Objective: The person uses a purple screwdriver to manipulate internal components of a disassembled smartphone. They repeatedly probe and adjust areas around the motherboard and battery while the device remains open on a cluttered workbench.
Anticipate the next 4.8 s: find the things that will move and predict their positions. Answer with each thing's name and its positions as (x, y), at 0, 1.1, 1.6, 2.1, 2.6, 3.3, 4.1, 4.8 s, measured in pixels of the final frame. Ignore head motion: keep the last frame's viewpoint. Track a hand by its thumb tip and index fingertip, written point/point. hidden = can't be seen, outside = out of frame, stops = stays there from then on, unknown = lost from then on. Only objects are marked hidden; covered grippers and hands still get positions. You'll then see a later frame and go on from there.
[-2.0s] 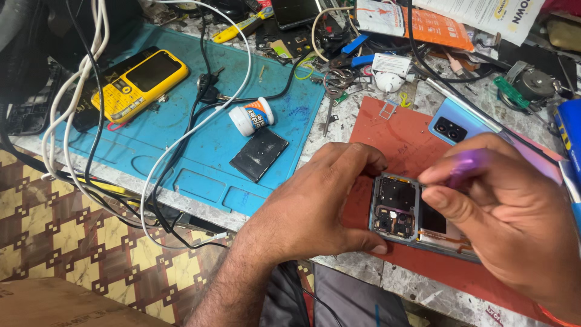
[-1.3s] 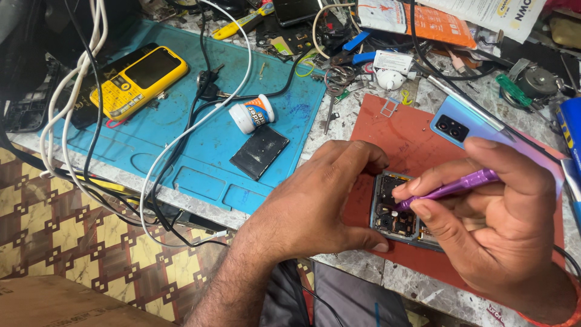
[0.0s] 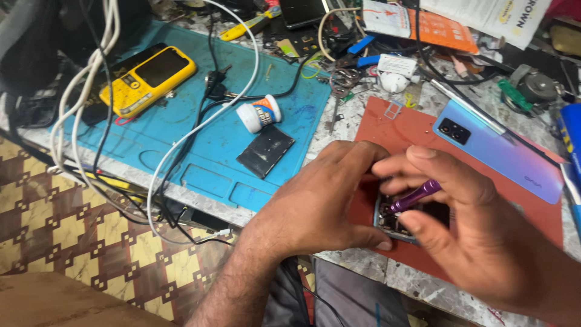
purple screwdriver: (413, 197) (417, 187) (419, 188) (419, 190) (418, 194) (418, 193) (418, 197) (460, 172)
right hand: (403, 223)/(418, 167) (415, 211)/(430, 151) (414, 217)/(431, 147) (408, 217)/(425, 145) (411, 218)/(423, 151) (420, 217)/(434, 151) (412, 221)/(429, 156) (447, 186)/(525, 106)

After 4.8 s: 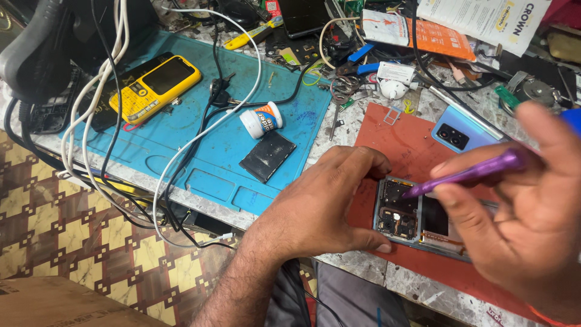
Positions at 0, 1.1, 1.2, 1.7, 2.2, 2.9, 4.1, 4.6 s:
purple screwdriver: (458, 177) (442, 127) (441, 127) (459, 173) (433, 201) (426, 189) (434, 130) (485, 182)
left hand: (383, 256)/(382, 170) (384, 256)/(386, 174) (384, 256)/(385, 174) (384, 258)/(386, 172) (385, 258)/(384, 173) (384, 256)/(383, 171) (382, 245)/(385, 174) (377, 240)/(380, 174)
right hand: (447, 191)/(521, 113) (425, 139)/(440, 137) (427, 139)/(439, 136) (445, 186)/(447, 164) (426, 219)/(445, 165) (406, 210)/(432, 139) (432, 135)/(429, 129) (460, 185)/(463, 176)

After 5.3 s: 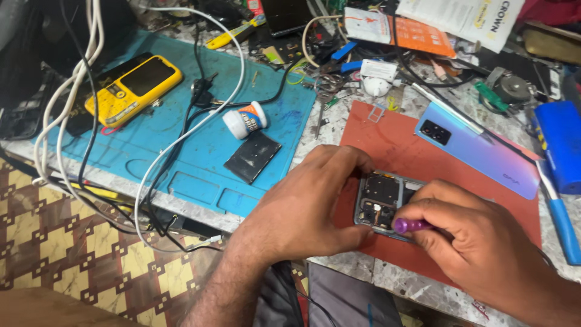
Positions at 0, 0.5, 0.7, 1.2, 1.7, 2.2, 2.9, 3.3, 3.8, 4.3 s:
purple screwdriver: (415, 225) (414, 232) (415, 235) (437, 203) (467, 209) (465, 212) (434, 200) (443, 202) (441, 198) (429, 210)
right hand: (414, 237)/(404, 221) (417, 239)/(404, 223) (424, 237)/(409, 223) (436, 217)/(415, 206) (443, 224)/(507, 158) (446, 224)/(502, 161) (415, 223)/(434, 169) (402, 219)/(452, 151) (411, 222)/(441, 159) (417, 229)/(427, 174)

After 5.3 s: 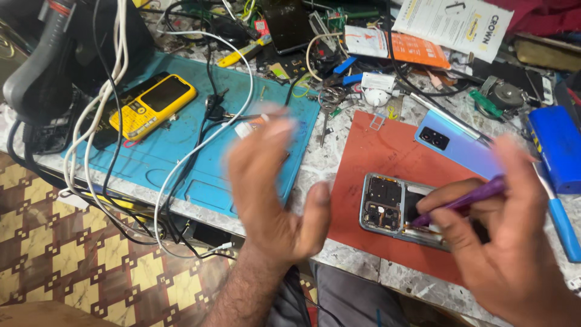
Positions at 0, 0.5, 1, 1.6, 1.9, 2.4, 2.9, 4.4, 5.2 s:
purple screwdriver: (457, 203) (407, 116) (411, 143) (395, 172) (407, 175) (445, 137) (445, 135) (440, 144) (426, 150)
left hand: (320, 185)/(284, 137) (353, 188)/(353, 181) (353, 187)/(354, 181) (352, 187)/(354, 179) (351, 188)/(354, 178) (354, 188)/(353, 180) (379, 245)/(371, 164) stops
right hand: (439, 219)/(500, 144) (388, 128)/(395, 115) (396, 155)/(399, 154) (393, 183)/(391, 171) (398, 184)/(396, 176) (423, 154)/(414, 145) (421, 153)/(464, 87) (422, 163)/(458, 100) (398, 172)/(427, 110)

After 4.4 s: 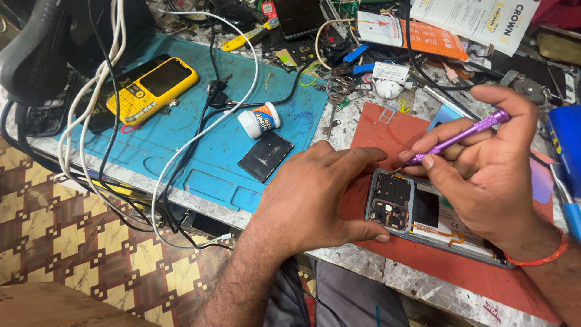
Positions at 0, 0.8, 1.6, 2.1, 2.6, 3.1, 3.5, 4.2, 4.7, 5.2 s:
purple screwdriver: (452, 141) (437, 146) (414, 140) (410, 147) (414, 144) (459, 124) (476, 181) (469, 184) (421, 124) (438, 127)
opened smartphone with exposed battery: (438, 217) (437, 217) (437, 220) (437, 219) (438, 217) (438, 219) (420, 214) (402, 211) stops
left hand: (382, 243)/(378, 158) (381, 241)/(378, 156) (379, 243)/(375, 165) (378, 243)/(376, 165) (379, 242)/(374, 166) (381, 248)/(384, 166) (365, 229)/(368, 168) (369, 233)/(373, 163) stops
right hand: (432, 159)/(475, 95) (406, 168)/(441, 104) (401, 150)/(416, 101) (398, 162)/(411, 111) (391, 164)/(418, 103) (441, 141)/(497, 59) (451, 227)/(461, 173) (442, 208)/(447, 172) (423, 138)/(431, 128) (424, 140)/(430, 131)

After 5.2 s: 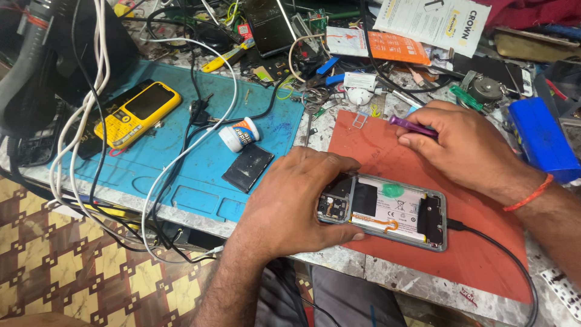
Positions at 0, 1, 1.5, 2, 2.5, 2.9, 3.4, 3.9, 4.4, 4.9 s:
purple screwdriver: (413, 127) (452, 189) (462, 191) (515, 162) (501, 169) (503, 171) (500, 170) (499, 171) (505, 171) (499, 173)
left hand: (354, 235)/(350, 167) (354, 239)/(348, 167) (354, 238)/(349, 166) (353, 239)/(350, 167) (357, 242)/(349, 161) (358, 243)/(349, 163) (373, 234)/(354, 166) (459, 266)/(423, 187) (447, 261)/(424, 191) (442, 263)/(419, 186)
right hand: (401, 140)/(407, 132) (439, 199)/(441, 188) (441, 198)/(435, 189) (486, 173)/(504, 143) (479, 177)/(534, 122) (481, 175)/(538, 121) (475, 179)/(530, 123) (475, 180)/(531, 124) (482, 180)/(540, 124) (473, 179)/(531, 126)

